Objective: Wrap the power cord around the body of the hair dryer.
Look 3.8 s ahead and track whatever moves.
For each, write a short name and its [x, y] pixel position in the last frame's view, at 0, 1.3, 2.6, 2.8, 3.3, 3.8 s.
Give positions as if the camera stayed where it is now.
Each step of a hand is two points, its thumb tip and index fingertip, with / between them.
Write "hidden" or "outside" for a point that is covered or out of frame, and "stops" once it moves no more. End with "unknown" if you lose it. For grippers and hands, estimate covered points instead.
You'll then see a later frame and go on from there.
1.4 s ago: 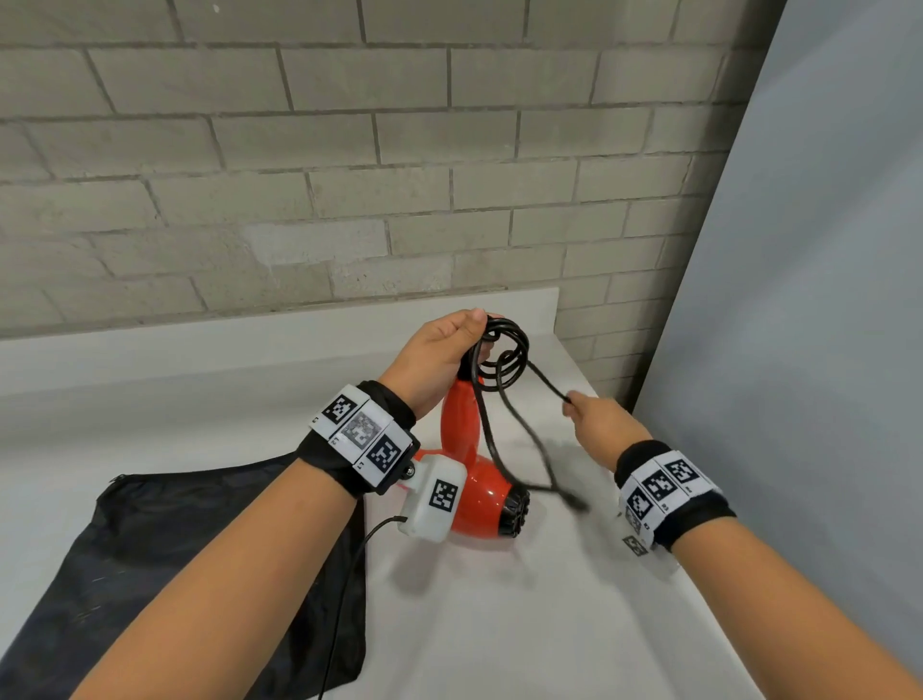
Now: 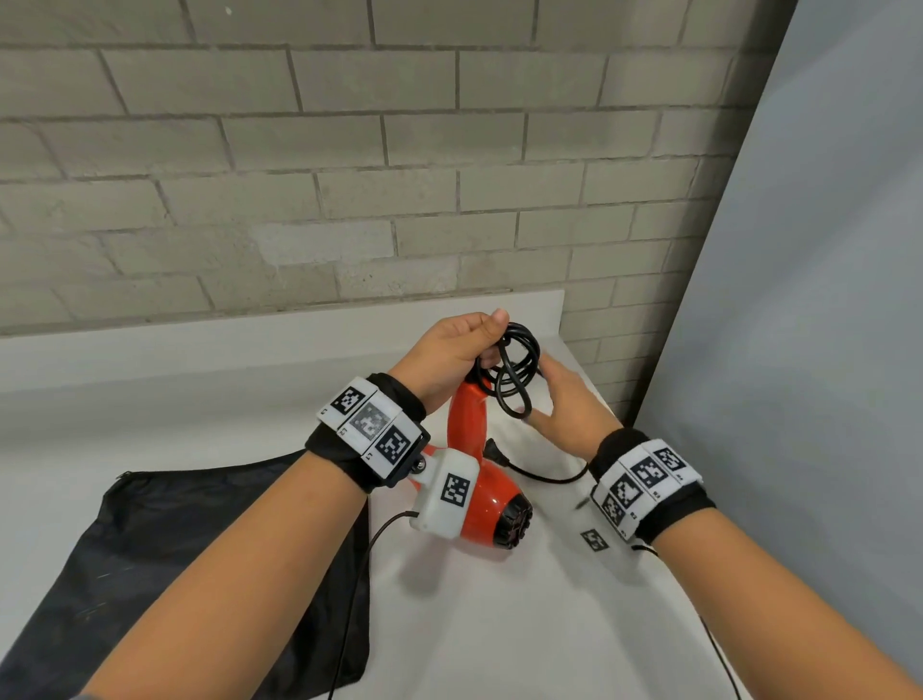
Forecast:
left hand: [503, 309]/[501, 346] [513, 337]/[526, 332] [519, 333]/[542, 336] [519, 339]/[542, 339] [517, 338]/[542, 338] [506, 330]/[532, 333]
right hand: [510, 410]/[516, 344] [542, 303]/[526, 310] [566, 483]/[547, 490] [586, 519]/[582, 485] [558, 496]/[558, 501] [619, 376]/[619, 412]

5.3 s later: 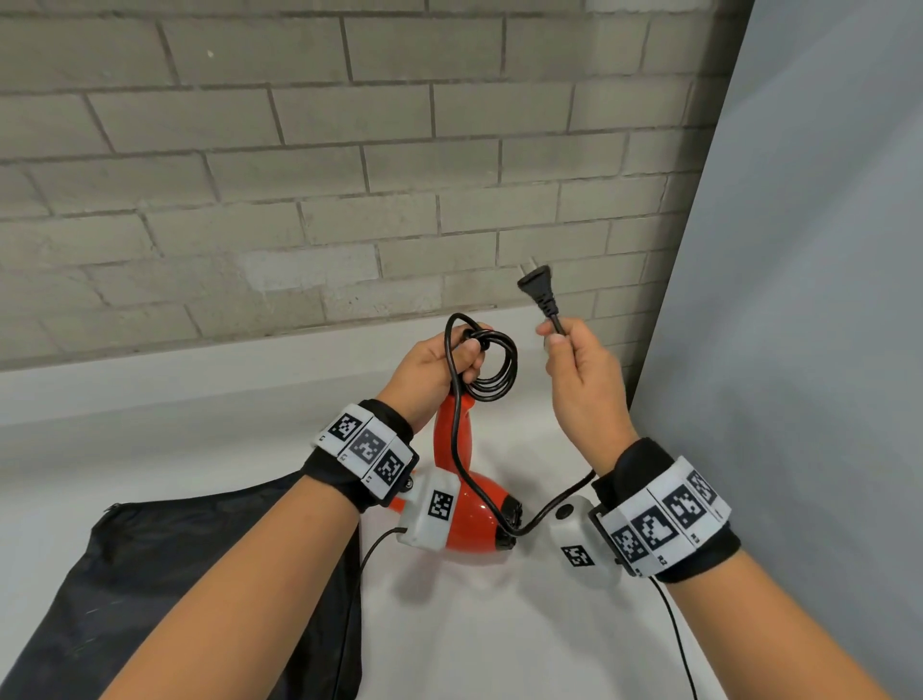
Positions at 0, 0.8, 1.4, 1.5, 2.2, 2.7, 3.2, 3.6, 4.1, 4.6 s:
left hand: [477, 340]/[495, 337] [490, 334]/[504, 327] [500, 345]/[518, 345] [497, 343]/[514, 338] [488, 345]/[505, 323] [486, 342]/[504, 318] [473, 342]/[491, 309] [478, 340]/[501, 326] [504, 348]/[519, 335] [501, 341]/[517, 331]
right hand: [555, 330]/[536, 335] [526, 372]/[523, 403] [511, 362]/[497, 328] [506, 357]/[494, 341] [509, 400]/[498, 372] [504, 384]/[491, 388] [506, 420]/[516, 377] [524, 376]/[511, 389] [549, 297]/[531, 311] [549, 329]/[544, 304]

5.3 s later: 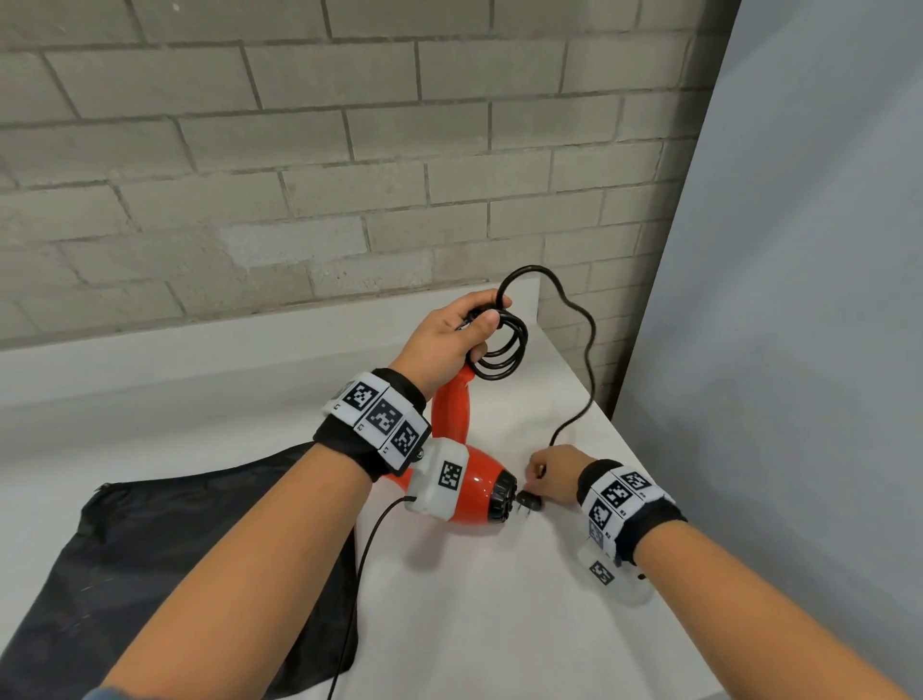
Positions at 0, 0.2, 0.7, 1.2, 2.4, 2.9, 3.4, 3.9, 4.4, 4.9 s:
left hand: [495, 311]/[513, 301] [489, 309]/[506, 300] [485, 302]/[502, 292] [484, 308]/[501, 295] [473, 300]/[491, 294] [464, 302]/[487, 288] [480, 307]/[503, 279] [478, 308]/[498, 317] [496, 326]/[508, 317] [484, 318]/[498, 312]
right hand: [523, 484]/[532, 483] [548, 475]/[555, 475] [556, 322]/[578, 301] [509, 336]/[527, 310] [518, 388]/[488, 338] [563, 436]/[521, 412] [476, 369]/[459, 363] [505, 385]/[489, 362] [536, 307]/[528, 321] [523, 298]/[515, 301]

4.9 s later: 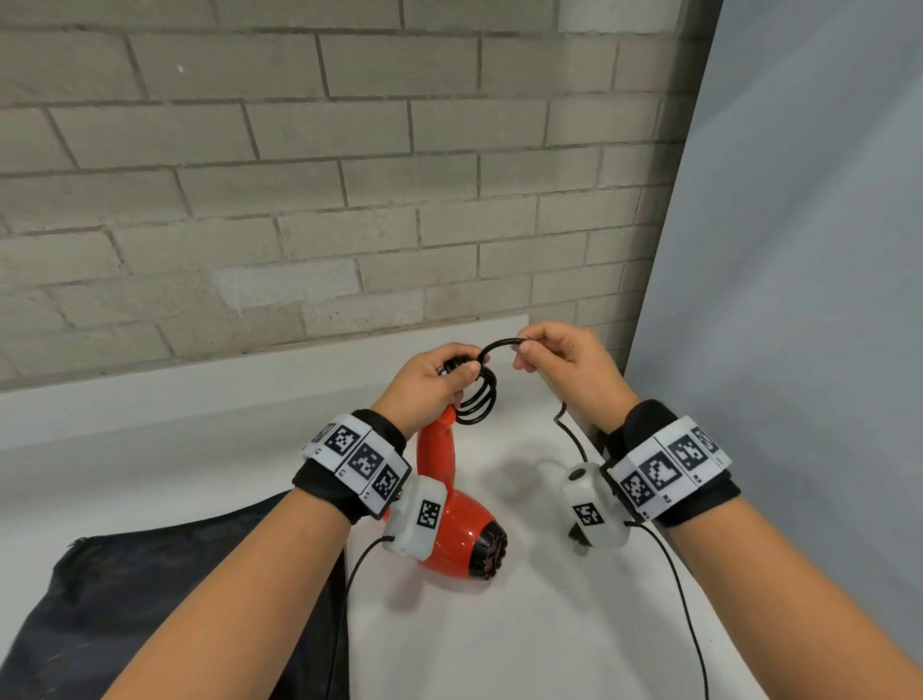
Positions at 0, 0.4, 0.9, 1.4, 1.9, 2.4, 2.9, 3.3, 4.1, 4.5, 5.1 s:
left hand: [479, 363]/[492, 357] [483, 368]/[495, 363] [476, 358]/[492, 357] [482, 358]/[500, 357] [490, 355]/[511, 355] [483, 359]/[505, 348] [488, 365]/[507, 366] [472, 368]/[487, 375] [489, 378]/[503, 359] [479, 373]/[496, 364] [473, 368]/[490, 365]
right hand: [517, 344]/[509, 347] [573, 494]/[592, 474] [574, 426]/[576, 427] [512, 383]/[520, 376] [493, 386]/[502, 389] [525, 426]/[515, 426] [490, 428]/[473, 395] [534, 437]/[522, 452] [526, 333]/[513, 354] [547, 420]/[547, 397] [575, 427]/[569, 431]

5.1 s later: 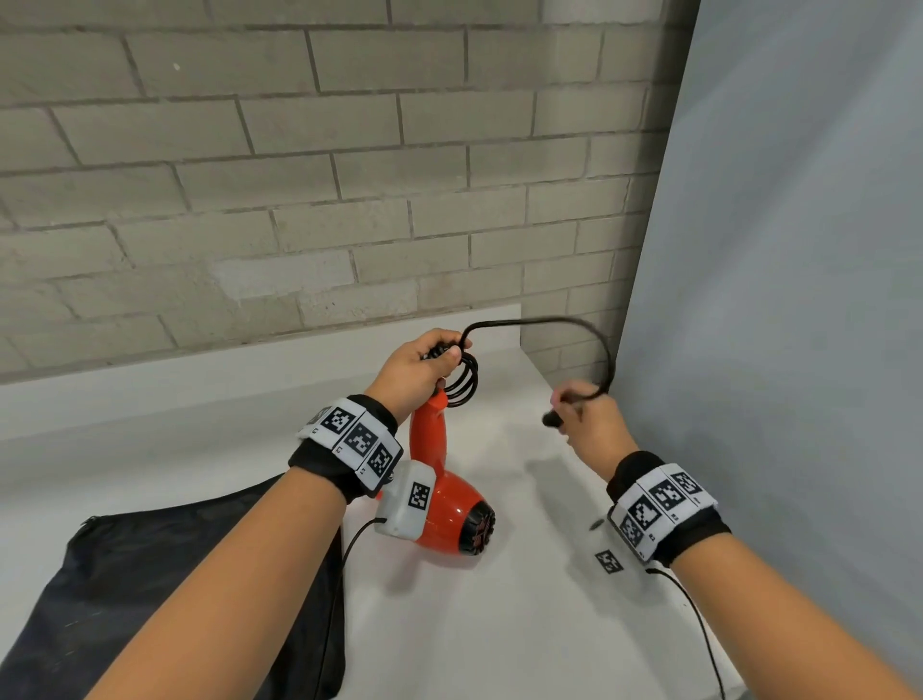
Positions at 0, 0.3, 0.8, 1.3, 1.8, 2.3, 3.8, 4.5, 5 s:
left hand: [458, 349]/[474, 345] [453, 338]/[469, 331] [449, 326]/[468, 317] [465, 339]/[487, 331] [436, 326]/[460, 316] [464, 325]/[478, 338] [453, 328]/[466, 324] [477, 342]/[494, 336] [460, 332]/[473, 336]
right hand: [559, 405]/[551, 408] [510, 366]/[507, 359] [478, 353]/[484, 347] [476, 361]/[470, 322] [543, 467]/[548, 466] [494, 365]/[492, 387] [546, 362]/[545, 363] [476, 363]/[478, 341] [543, 463]/[526, 466]

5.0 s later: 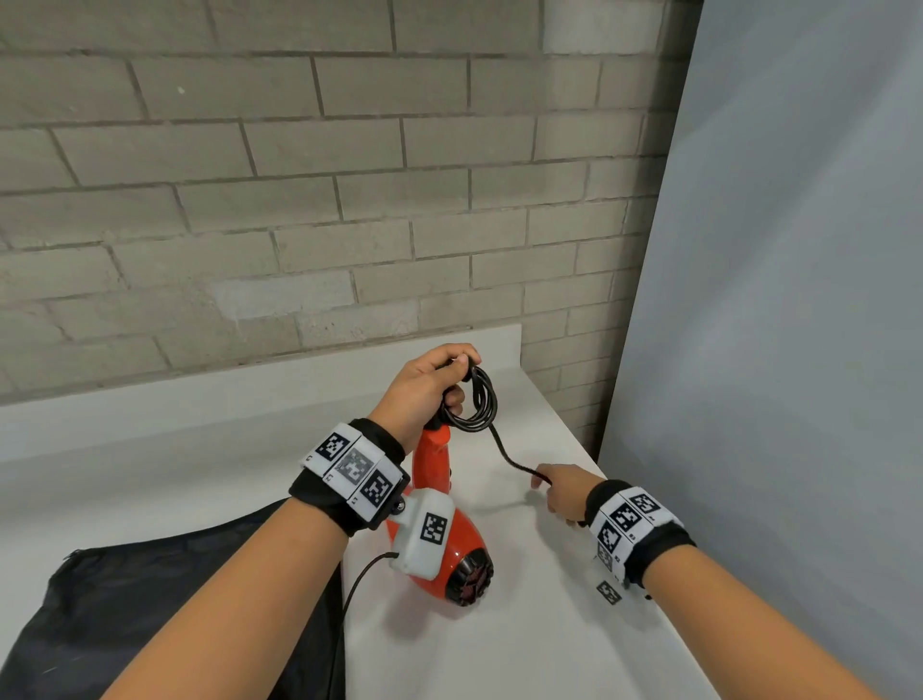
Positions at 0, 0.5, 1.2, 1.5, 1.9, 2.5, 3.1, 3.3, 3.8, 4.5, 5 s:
left hand: [467, 357]/[481, 362] [487, 376]/[488, 362] [500, 387]/[504, 370] [504, 379]/[514, 378] [469, 354]/[482, 355] [473, 354]/[486, 354] [466, 351]/[478, 351] [470, 352]/[481, 351] [469, 347]/[483, 349] [467, 351]/[479, 349] [475, 357]/[486, 351]
right hand: [549, 489]/[532, 492] [482, 428]/[480, 451] [521, 343]/[516, 368] [528, 358]/[521, 378] [553, 466]/[546, 472] [514, 455]/[517, 432] [529, 505]/[499, 490] [528, 489]/[517, 483] [511, 387]/[520, 373] [470, 392]/[488, 394] [469, 386]/[471, 364]

